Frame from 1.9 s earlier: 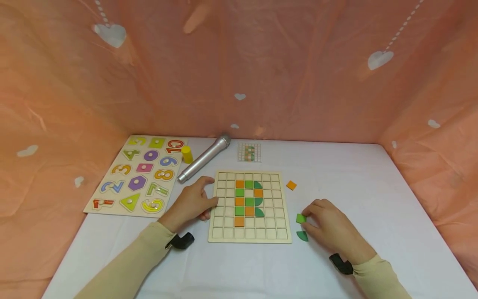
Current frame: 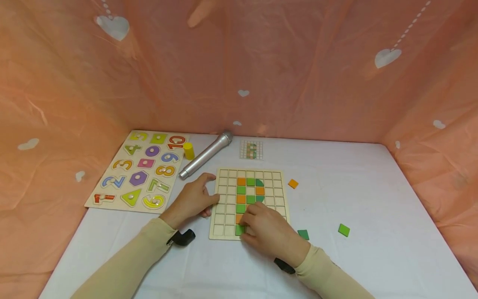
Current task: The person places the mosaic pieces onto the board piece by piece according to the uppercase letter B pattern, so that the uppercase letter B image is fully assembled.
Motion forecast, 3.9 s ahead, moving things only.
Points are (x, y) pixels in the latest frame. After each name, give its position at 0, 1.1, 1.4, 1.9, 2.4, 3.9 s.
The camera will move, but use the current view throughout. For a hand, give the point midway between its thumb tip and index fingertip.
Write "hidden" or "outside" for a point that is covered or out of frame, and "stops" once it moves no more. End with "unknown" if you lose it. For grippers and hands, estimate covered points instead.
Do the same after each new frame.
orange square tile: (293, 184) (293, 184) (293, 184) (293, 183) (293, 183) (256, 220)
right hand: (239, 232) (241, 232) (241, 229) (278, 189) (292, 185) (257, 221)

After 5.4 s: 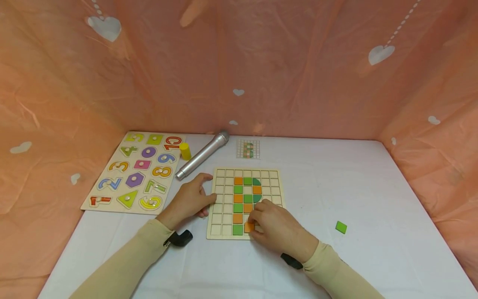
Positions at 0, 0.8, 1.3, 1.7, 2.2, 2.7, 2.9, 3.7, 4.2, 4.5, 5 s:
right hand: (249, 229) (248, 230) (248, 231) (248, 230) (248, 229) (257, 218) (264, 215) (310, 221) (332, 229) (341, 232) (340, 229)

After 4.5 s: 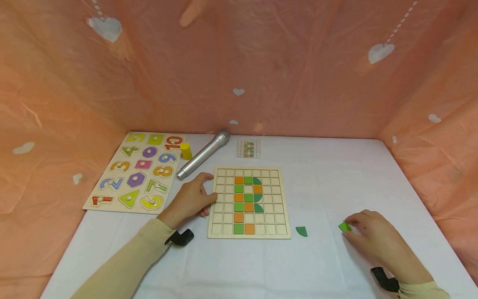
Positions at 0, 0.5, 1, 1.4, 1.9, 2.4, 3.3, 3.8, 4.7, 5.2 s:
light green square tile: (344, 227) (344, 226) (314, 213) (275, 210) (260, 217) stops
right hand: (342, 230) (341, 227) (312, 215) (274, 212) (259, 219) (258, 219) (259, 219) (266, 214) (301, 235) (297, 233)

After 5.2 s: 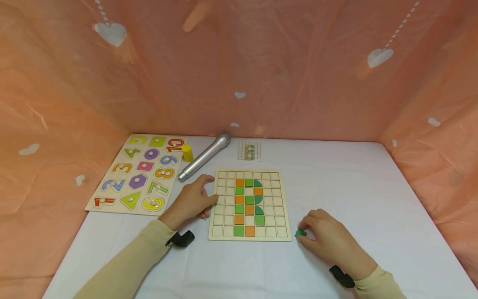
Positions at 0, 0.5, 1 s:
dark green quarter-circle tile: (301, 233) (283, 225) (262, 229)
right hand: (297, 235) (282, 228) (259, 231)

